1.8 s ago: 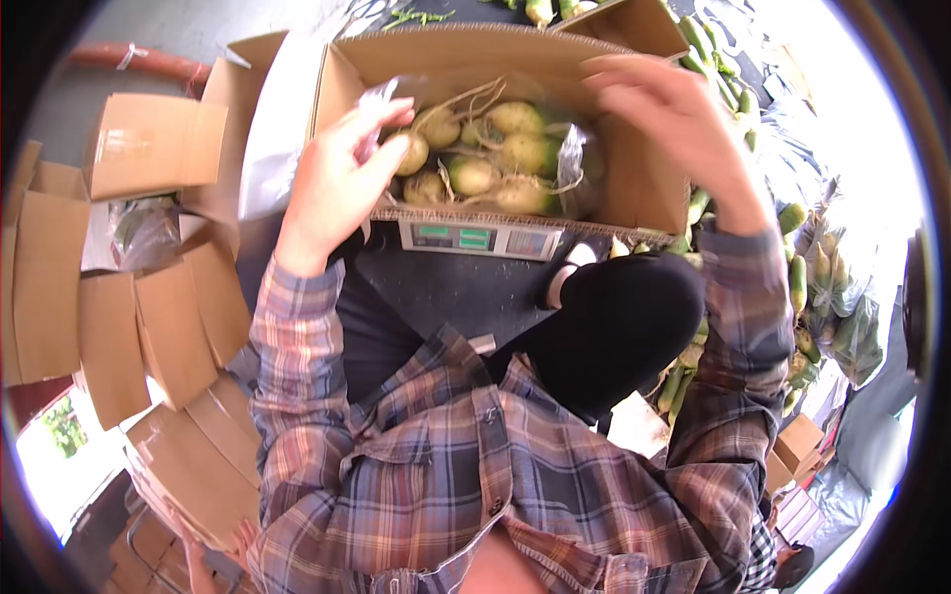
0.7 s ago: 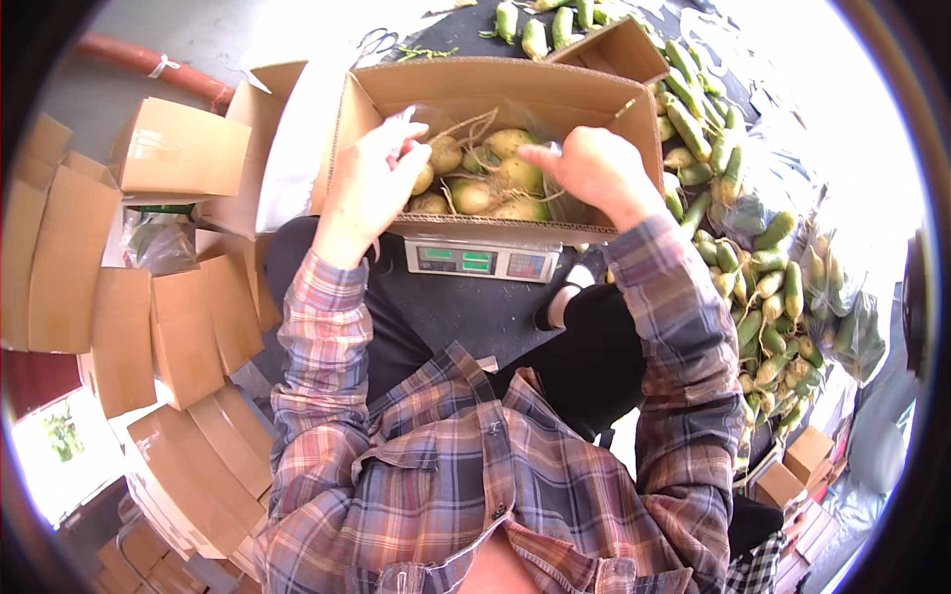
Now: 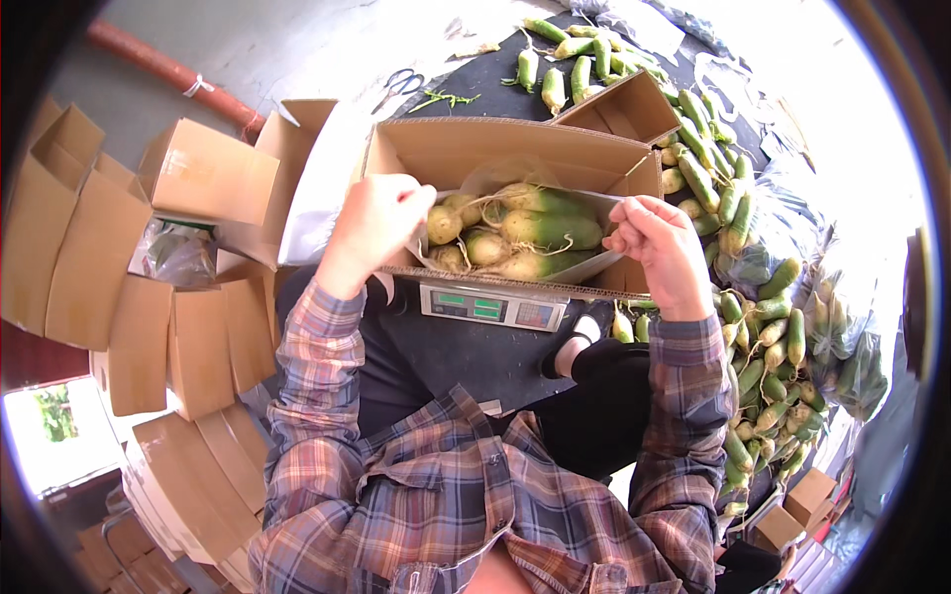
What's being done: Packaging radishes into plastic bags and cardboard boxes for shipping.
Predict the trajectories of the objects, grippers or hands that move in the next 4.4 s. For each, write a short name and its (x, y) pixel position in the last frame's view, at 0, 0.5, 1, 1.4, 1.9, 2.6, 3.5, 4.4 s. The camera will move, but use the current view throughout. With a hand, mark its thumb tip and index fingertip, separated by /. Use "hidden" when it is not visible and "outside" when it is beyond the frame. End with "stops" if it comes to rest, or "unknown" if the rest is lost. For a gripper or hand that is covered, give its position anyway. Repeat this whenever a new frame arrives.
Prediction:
clear plastic bag filled with radishes: (513, 230) (519, 224) (525, 244) (518, 231) (503, 212) (502, 228) (500, 228) (489, 218)
left hand: (422, 196)/(418, 209) (453, 176)/(470, 183) (493, 181)/(506, 176) (485, 158)/(494, 155) (470, 158)/(480, 153) (490, 202)/(486, 203) (469, 176)/(463, 187) (446, 195)/(444, 185)
right hand: (629, 199)/(615, 217) (570, 186)/(554, 203) (520, 166)/(507, 186) (540, 149)/(521, 164) (524, 153)/(505, 154) (479, 160)/(479, 189) (530, 185)/(533, 197) (522, 238)/(520, 238)

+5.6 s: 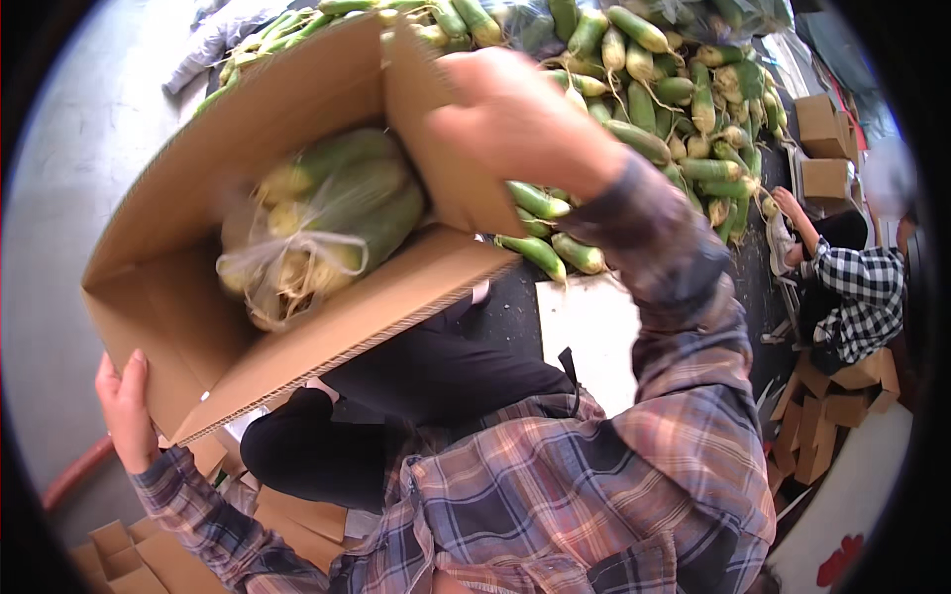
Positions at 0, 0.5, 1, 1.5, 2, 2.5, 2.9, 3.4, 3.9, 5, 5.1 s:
large cardboard box: (297, 230) (666, 293) (671, 359) hidden hidden hidden hidden hidden hidden hidden hidden
clear plastic bag filled with radishes: (315, 226) (659, 282) (671, 374) hidden hidden hidden hidden hidden hidden hidden hidden
small cardboard box: (278, 122) (278, 122) (278, 122) (278, 122) (278, 122) (278, 122) (278, 122) (304, 109) (263, 262) (295, 316) (295, 313)
left hand: (141, 349)/(142, 326) (519, 285)/(517, 239) (636, 389)/(635, 349) (514, 335)/(514, 301) (379, 386)/(375, 359) (322, 371)/(321, 350) (286, 355)/(277, 338) (297, 370)/(287, 351) (283, 366)/(239, 346) (240, 405)/(233, 406) (239, 405)/(232, 406)
right hand: (454, 116)/(455, 113) (790, 323)/(789, 296) (740, 350)/(744, 346) (624, 249)/(625, 246) (545, 322)/(557, 322) (570, 298)/(580, 300) (381, 161)/(393, 156) (334, 143)/(345, 147) (284, 190)/(288, 176) (285, 316)/(270, 304) (284, 314)/(269, 302)

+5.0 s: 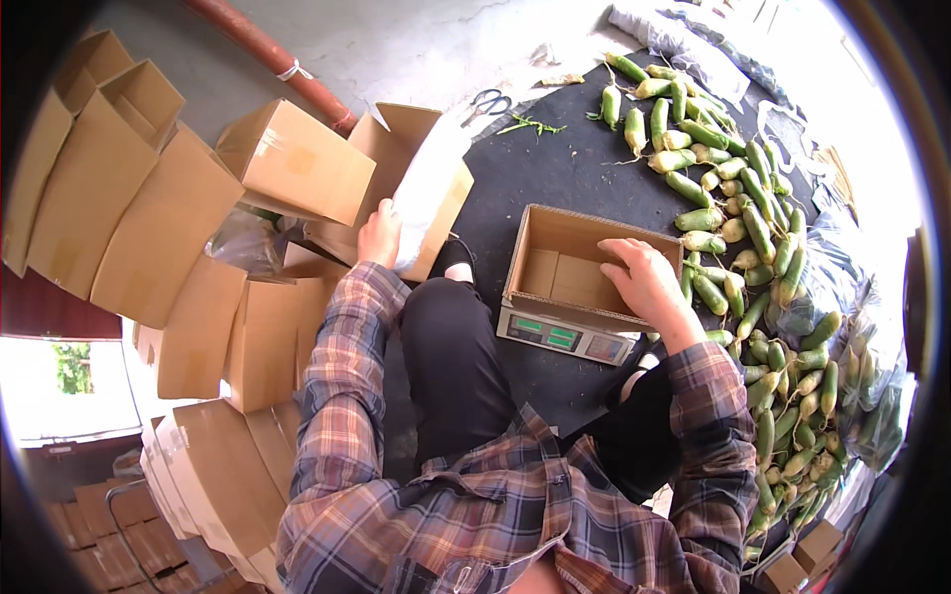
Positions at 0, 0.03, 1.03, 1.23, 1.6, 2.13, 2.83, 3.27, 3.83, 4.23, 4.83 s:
translucent plastic liner bag: (428, 190) (428, 190) (411, 195) (429, 196) (410, 197) (428, 218) (533, 217) (643, 252) (637, 286) (644, 268) (622, 260)
left hand: (399, 218)/(390, 209) (398, 216)/(390, 208) (391, 207)/(383, 184) (413, 210)/(393, 188) (380, 213)/(383, 216) (393, 202)/(403, 181) (382, 175)/(392, 167) (535, 166)/(567, 200) (582, 223)/(579, 231) (614, 257)/(602, 262) (574, 211)/(554, 215)
right hand: (609, 269)/(608, 246) (610, 267)/(608, 245) (439, 186)/(432, 192) (448, 198)/(448, 203) (422, 213)/(426, 220) (440, 201)/(423, 196) (623, 128)/(575, 138) (742, 247)/(716, 247) (742, 254)/(750, 241) (639, 256)/(634, 254) (620, 229)/(617, 239)

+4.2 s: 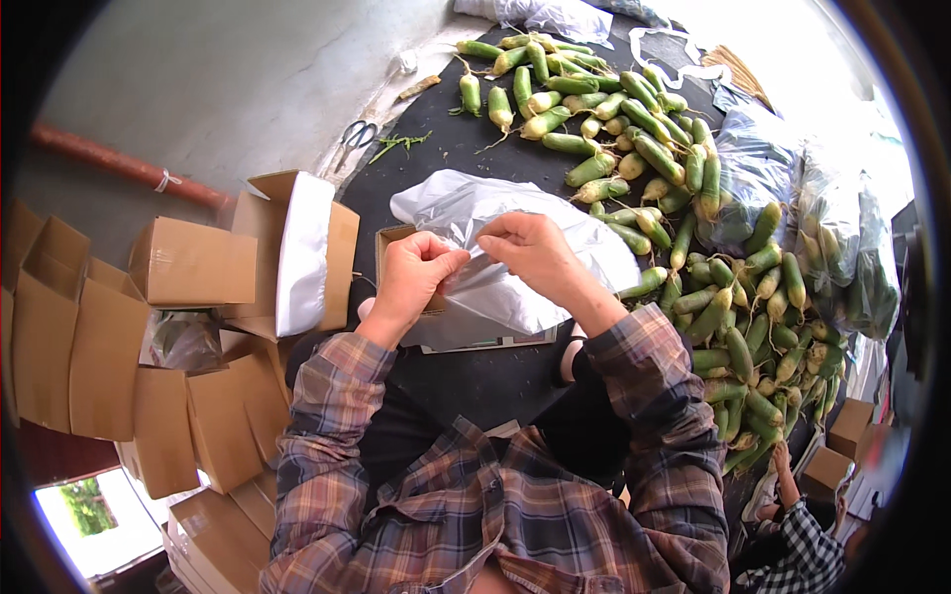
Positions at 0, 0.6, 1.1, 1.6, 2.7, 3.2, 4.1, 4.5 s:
translucent plastic liner bag: (505, 249) (484, 251) (498, 256) (465, 185) (389, 106) (407, 254) (443, 309) (453, 312)
left hand: (461, 253)/(452, 263) (406, 227)/(389, 239) (432, 238)/(425, 242) (364, 213)/(353, 233) (238, 228)/(217, 207) (240, 323)/(234, 297) (308, 316)/(323, 333) (326, 331)/(340, 345)
right hand: (483, 243)/(482, 242) (456, 225)/(459, 235) (431, 246)/(459, 252) (555, 155)/(558, 157) (614, 139)/(601, 112) (598, 219)/(567, 179) (564, 229)/(558, 182) (471, 281)/(466, 272)

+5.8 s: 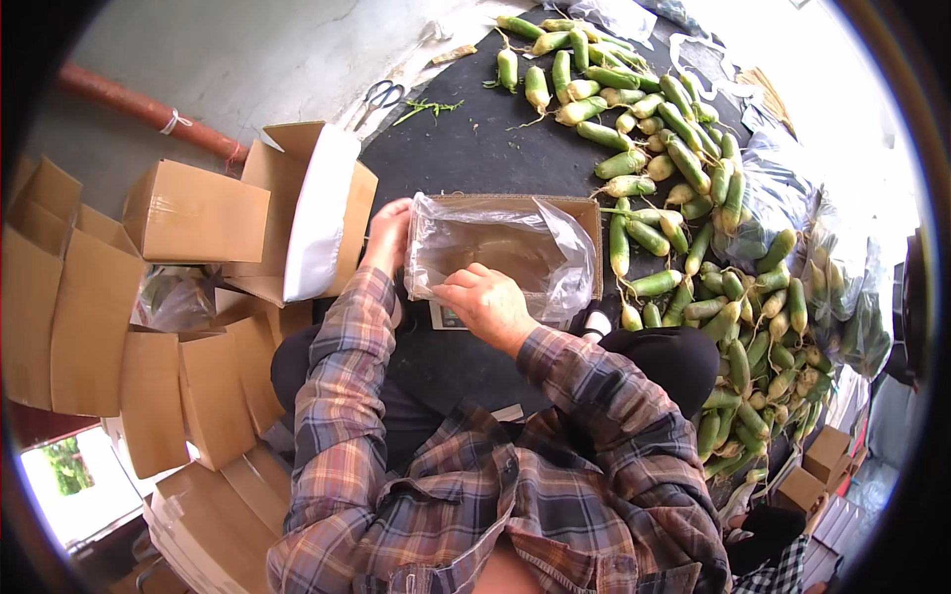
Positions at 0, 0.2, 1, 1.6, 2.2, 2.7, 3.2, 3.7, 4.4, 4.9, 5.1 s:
small cardboard box: (505, 255) (506, 250) (499, 243) (492, 244) (500, 240) (490, 239) (494, 238) (495, 235) (505, 234) stops
translucent plastic liner bag: (501, 257) (502, 252) (498, 239) (489, 243) (501, 242) (492, 243) (497, 241) (497, 236) (505, 235) stops
green radish: (603, 135) (603, 135) (603, 135) (603, 135) (603, 135) (603, 135) (603, 135) (626, 153) (572, 149) (504, 218) (503, 223)
left hand: (416, 207)/(417, 199) (422, 199)/(401, 170) (423, 205)/(410, 183) (378, 235)/(391, 234) (415, 253)/(395, 198) (390, 242)/(383, 193) (391, 242)/(381, 193) (401, 235)/(389, 189) (467, 214)/(439, 146) (511, 251)/(501, 203) (496, 256)/(491, 202)
right hand: (450, 303)/(443, 291) (447, 300)/(443, 288) (583, 269)/(592, 230) (570, 292)/(570, 273) (647, 211)/(642, 202) (632, 168)/(630, 165) (636, 164)/(640, 163) (645, 142)/(645, 147) (631, 74)/(608, 97) (514, 177)/(517, 190) (508, 180)/(512, 194)

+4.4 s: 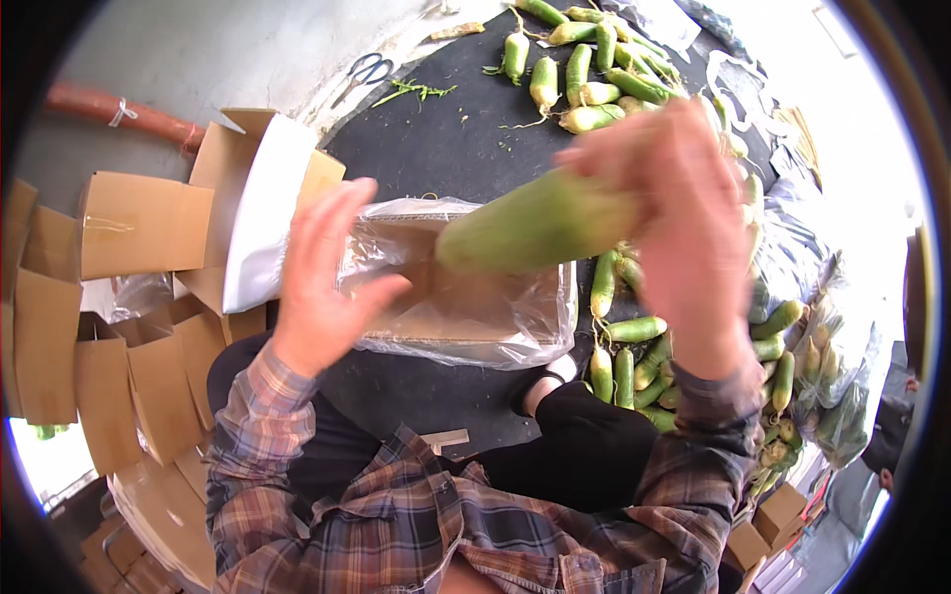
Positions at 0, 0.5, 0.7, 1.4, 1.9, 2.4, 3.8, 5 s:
small cardboard box: (458, 282) (458, 282) (458, 282) (443, 278) (452, 273) (441, 293) (459, 299) (457, 293)
green radish: (542, 223) (446, 278) (445, 283) (487, 259) (483, 271) (479, 283) stops
green radish: (624, 188) (624, 188) (624, 188) (624, 188) (624, 188) (624, 188) (596, 183) (488, 235)
left hand: (395, 275)/(361, 186) (454, 314)/(451, 251) (436, 315)/(439, 247) (352, 305)/(353, 227) (356, 310)/(357, 228) (354, 319)/(342, 236) (366, 315)/(352, 221) (370, 325)/(354, 227)
right hand: (670, 128)/(618, 159) (457, 240)/(461, 254) (453, 238)/(458, 254) (411, 305)/(410, 297) (387, 318)/(388, 312) (648, 175)/(655, 183) (614, 145)/(604, 153) (457, 184)/(450, 184)

